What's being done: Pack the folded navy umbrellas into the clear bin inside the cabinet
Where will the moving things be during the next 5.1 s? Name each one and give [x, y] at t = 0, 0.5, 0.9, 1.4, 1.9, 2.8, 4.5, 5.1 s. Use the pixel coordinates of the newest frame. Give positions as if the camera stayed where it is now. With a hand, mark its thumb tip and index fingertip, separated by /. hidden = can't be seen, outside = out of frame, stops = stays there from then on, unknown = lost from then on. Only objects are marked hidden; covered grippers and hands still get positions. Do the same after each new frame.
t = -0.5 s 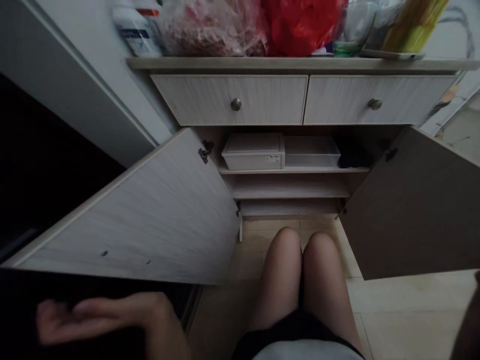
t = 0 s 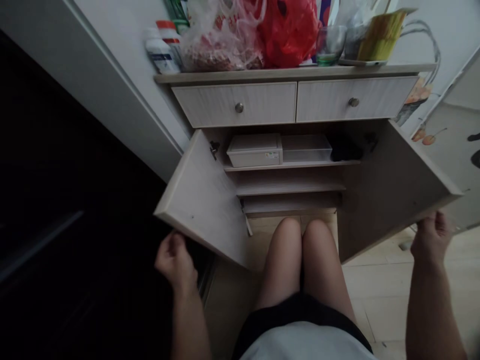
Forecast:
light wood cabinet door: [209, 203] [240, 182] [251, 174] [249, 168] [248, 164] [249, 166] stops
light wood cabinet door: [390, 190] [359, 177] [338, 169] [335, 164] [335, 162] [334, 164] stops
left hand: [177, 234]/[178, 220] [260, 197]/[258, 196] [285, 173]/[283, 174] [289, 160]/[288, 162] [289, 155]/[287, 156] [284, 162]/[286, 161] [284, 151]/[286, 162] [286, 164]/[287, 164]

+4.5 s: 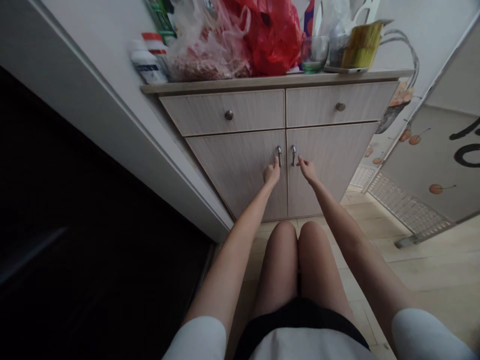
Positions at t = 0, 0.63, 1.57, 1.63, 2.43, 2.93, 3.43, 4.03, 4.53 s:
light wood cabinet door: [243, 173] [244, 176] [212, 208] [207, 208] [171, 212] [163, 212] stops
light wood cabinet door: [327, 168] [328, 169] [361, 187] [367, 187] [400, 192] [396, 187] stops
clear plastic bin: [299, 153] [299, 153] [299, 153] [299, 153] [299, 153] [299, 153] [298, 152] [304, 153] [302, 192]
left hand: [277, 157]/[280, 167] [280, 169]/[281, 169] [202, 236]/[201, 233] [193, 240]/[191, 236] [133, 260]/[136, 252] [256, 180]/[258, 180] [283, 153]/[285, 158] [281, 160]/[285, 162] [272, 208]/[274, 209]
right hand: [298, 156]/[296, 164] [294, 164]/[296, 167] [372, 210]/[369, 211] [381, 213]/[378, 213] [468, 224]/[447, 207] [346, 173]/[343, 173] [315, 153]/[317, 154] [331, 157]/[331, 159] [337, 203]/[336, 205]

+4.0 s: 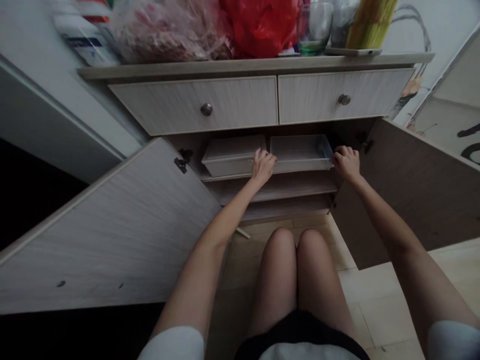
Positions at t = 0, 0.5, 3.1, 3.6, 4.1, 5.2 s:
clear plastic bin: [301, 154] [299, 203] hidden hidden [295, 219] hidden
folded navy umbrella: hidden hidden [300, 187] [292, 204] [292, 204] hidden
left hand: [275, 162]/[279, 164] [265, 221]/[268, 221] unknown
right hand: [332, 158]/[331, 160] [340, 214]/[338, 215] [318, 192]/[313, 181] [309, 207]/[299, 198] [305, 207]/[303, 198] [323, 160]/[332, 153]

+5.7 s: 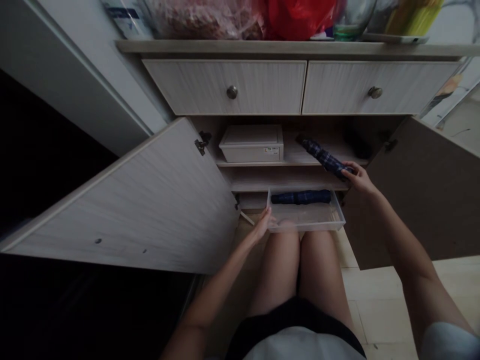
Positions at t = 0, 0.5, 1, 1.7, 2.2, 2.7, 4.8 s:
folded navy plaid umbrella: [325, 158] [303, 208] [302, 207] [303, 206] [304, 207] [304, 208] [308, 209]
folded dark patterned umbrella: [357, 142] [357, 142] [357, 142] [356, 141] [352, 143] [334, 159] [311, 220]
right hand: [339, 168]/[339, 165] [326, 207]/[320, 203] [323, 212]/[320, 209] [357, 156]/[362, 147] [348, 156]/[362, 147] [347, 169]/[353, 166] [338, 201]/[329, 203]

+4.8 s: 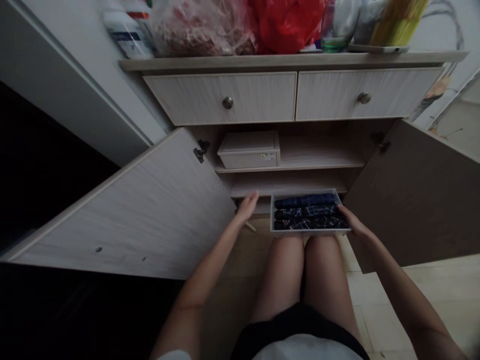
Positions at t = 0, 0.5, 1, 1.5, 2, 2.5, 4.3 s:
white plastic drawer case: [249, 150] [252, 153] [254, 155] [251, 160] [251, 169] [261, 171] [295, 158]
right hand: [336, 204]/[327, 205] [339, 205]/[331, 205] [338, 205]/[331, 205] [343, 204]/[338, 206] unknown

